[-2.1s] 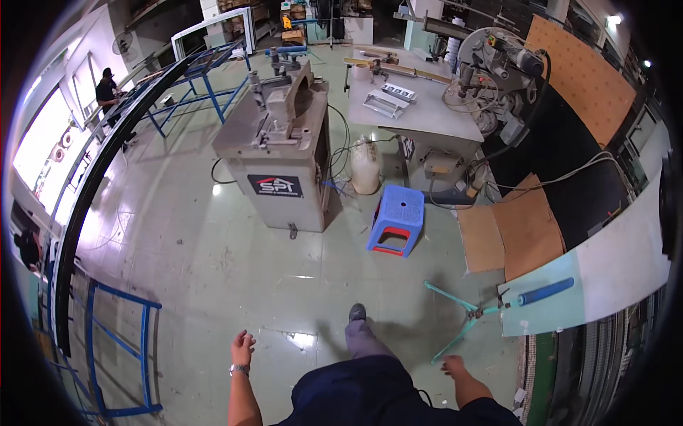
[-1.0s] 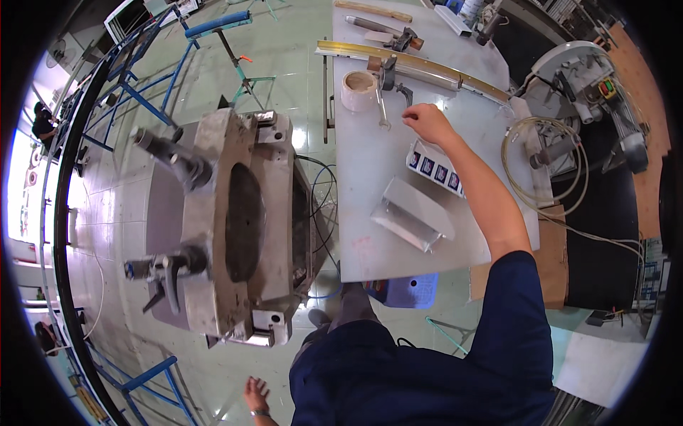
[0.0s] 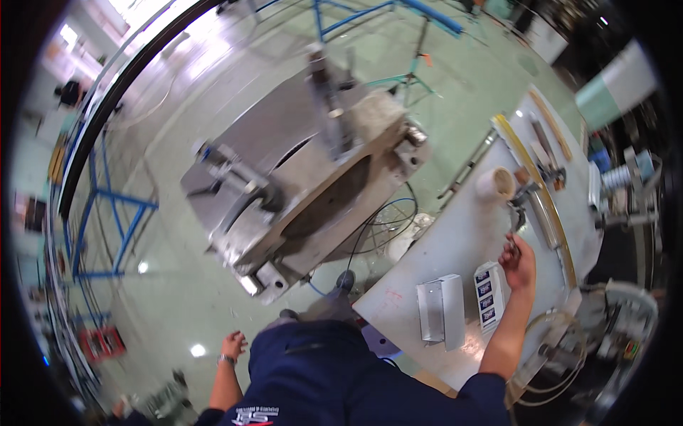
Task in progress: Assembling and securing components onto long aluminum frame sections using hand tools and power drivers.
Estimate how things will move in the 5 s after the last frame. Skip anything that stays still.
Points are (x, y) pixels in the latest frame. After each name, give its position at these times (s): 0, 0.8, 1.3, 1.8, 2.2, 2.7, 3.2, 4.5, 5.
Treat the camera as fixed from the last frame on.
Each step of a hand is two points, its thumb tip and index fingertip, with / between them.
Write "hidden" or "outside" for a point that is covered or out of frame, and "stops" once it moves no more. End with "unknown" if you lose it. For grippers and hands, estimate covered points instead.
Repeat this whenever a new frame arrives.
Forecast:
silver wrench: (511, 244) (366, 339) hidden hidden hidden hidden hidden hidden hidden
left hand: (241, 335)/(239, 331) (267, 377)/(265, 372) (235, 374)/(238, 371) (202, 370)/(206, 367) (225, 391)/(228, 390) (204, 403)/(207, 404) (173, 404)/(177, 403) (147, 409)/(150, 410) (130, 410)/(131, 408)
right hand: (514, 236)/(508, 236) (363, 348)/(361, 348) (389, 326)/(402, 322) (321, 346)/(327, 350) (219, 303)/(225, 301) (186, 330)/(191, 332) (172, 328)/(174, 327) (112, 377)/(114, 374) (107, 385)/(111, 386)

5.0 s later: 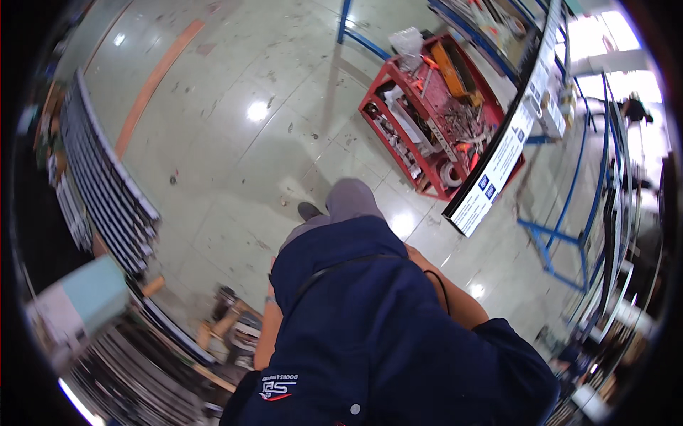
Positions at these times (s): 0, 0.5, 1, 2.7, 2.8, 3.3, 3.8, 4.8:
left hand: (268, 251)/(277, 250) (196, 132)/(200, 137) (203, 50)/(206, 54) outside outside outside outside outside
right hand: (399, 242)/(387, 241) (341, 177)/(343, 184) outside outside outside outside outside unknown

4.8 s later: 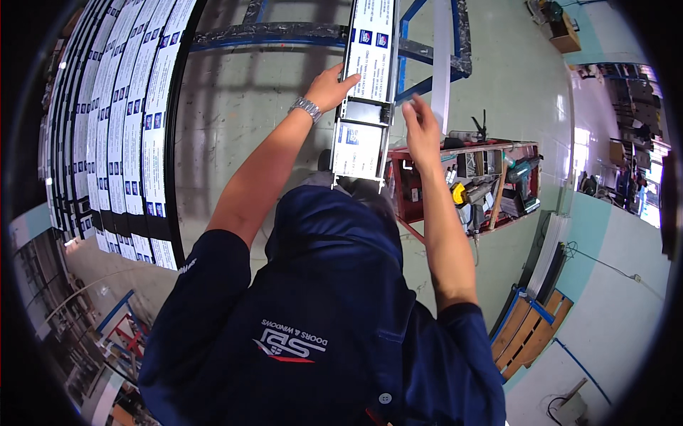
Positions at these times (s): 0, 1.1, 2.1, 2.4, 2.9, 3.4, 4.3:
small aluminum connector bracket: hidden hidden hidden hidden (473, 220) (441, 226) (461, 212)
long aluminum frame section with white printed film: (374, 37) (372, 51) (373, 48) (377, 45) (388, 4) (387, 2) (381, 19)
left hand: (356, 76)/(343, 67) (347, 132)/(358, 85) (351, 131)/(344, 109) (351, 137)/(341, 112) (336, 128)/(334, 118) (323, 125)/(319, 116) (332, 127)/(331, 117)
right hand: (405, 106)/(413, 98) (386, 71)/(395, 70) (370, 133)/(372, 100) (373, 136)/(376, 108) (372, 138)/(395, 108) (436, 231)/(441, 226) (467, 216)/(459, 205)

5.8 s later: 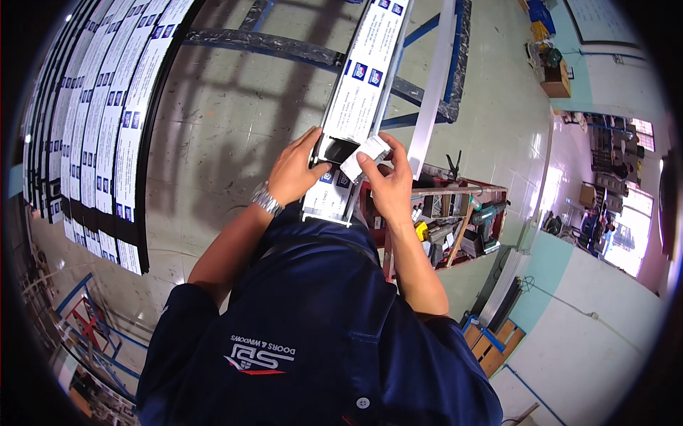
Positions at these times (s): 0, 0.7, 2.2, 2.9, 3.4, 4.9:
small aluminum connector bracket: (365, 157) (345, 180) (340, 147) (361, 148) (362, 156) (351, 151)
long aluminum frame section with white printed film: (370, 62) (367, 76) stops
left hand: (327, 163)/(320, 129) (339, 185)/(341, 162) (330, 162)/(343, 136) (335, 164)/(346, 138) (323, 169)/(340, 145) (334, 166)/(348, 141)
right hand: (362, 157)/(381, 136) (353, 196)/(362, 161) (350, 166)/(356, 140) (365, 175)/(367, 147) (345, 176)/(351, 148) (361, 176)/(365, 147)

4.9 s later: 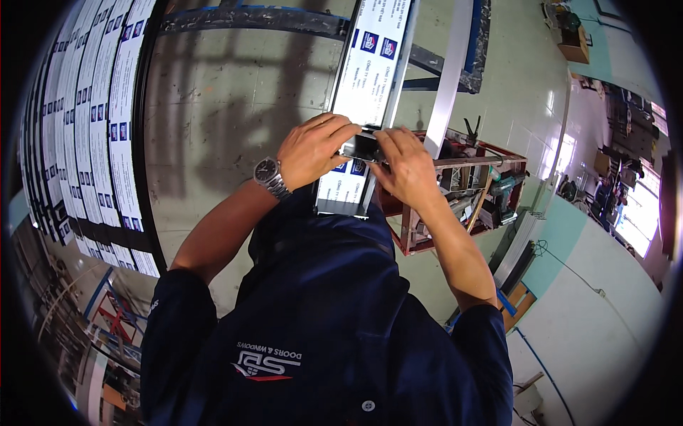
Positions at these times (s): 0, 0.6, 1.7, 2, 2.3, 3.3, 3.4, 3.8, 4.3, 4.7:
small aluminum connector bracket: (363, 146) (359, 143) (365, 144) (360, 142) (351, 139) stops
left hand: (344, 156)/(358, 129) (344, 154)/(355, 128) (344, 154)/(362, 129) (343, 157)/(359, 129) (342, 147)/(340, 108) (334, 134)/(334, 108) (335, 134)/(335, 108) (338, 133)/(330, 115) (333, 132)/(325, 121) (334, 132)/(326, 121)
right hand: (375, 164)/(378, 133) (373, 161)/(377, 131) (368, 164)/(373, 132) (365, 161)/(372, 127) (362, 161)/(369, 130) (374, 170)/(376, 148) stops

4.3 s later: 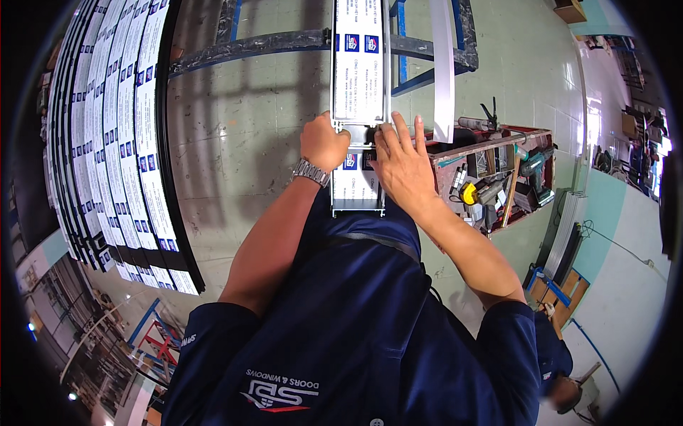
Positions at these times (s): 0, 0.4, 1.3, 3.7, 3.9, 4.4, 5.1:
silver wrench: hidden hidden hidden (402, 129) (400, 136) (388, 132) (387, 129)
small aluminum connector bracket: (361, 135) (360, 137) (344, 128) (380, 131) (381, 134) (377, 134) (376, 135)
right hand: (377, 161)/(382, 136) (386, 158)/(384, 135) (371, 168)/(362, 144) (405, 134)/(418, 131) (406, 133)/(417, 133) (403, 130)/(407, 130) (404, 128)/(406, 128)

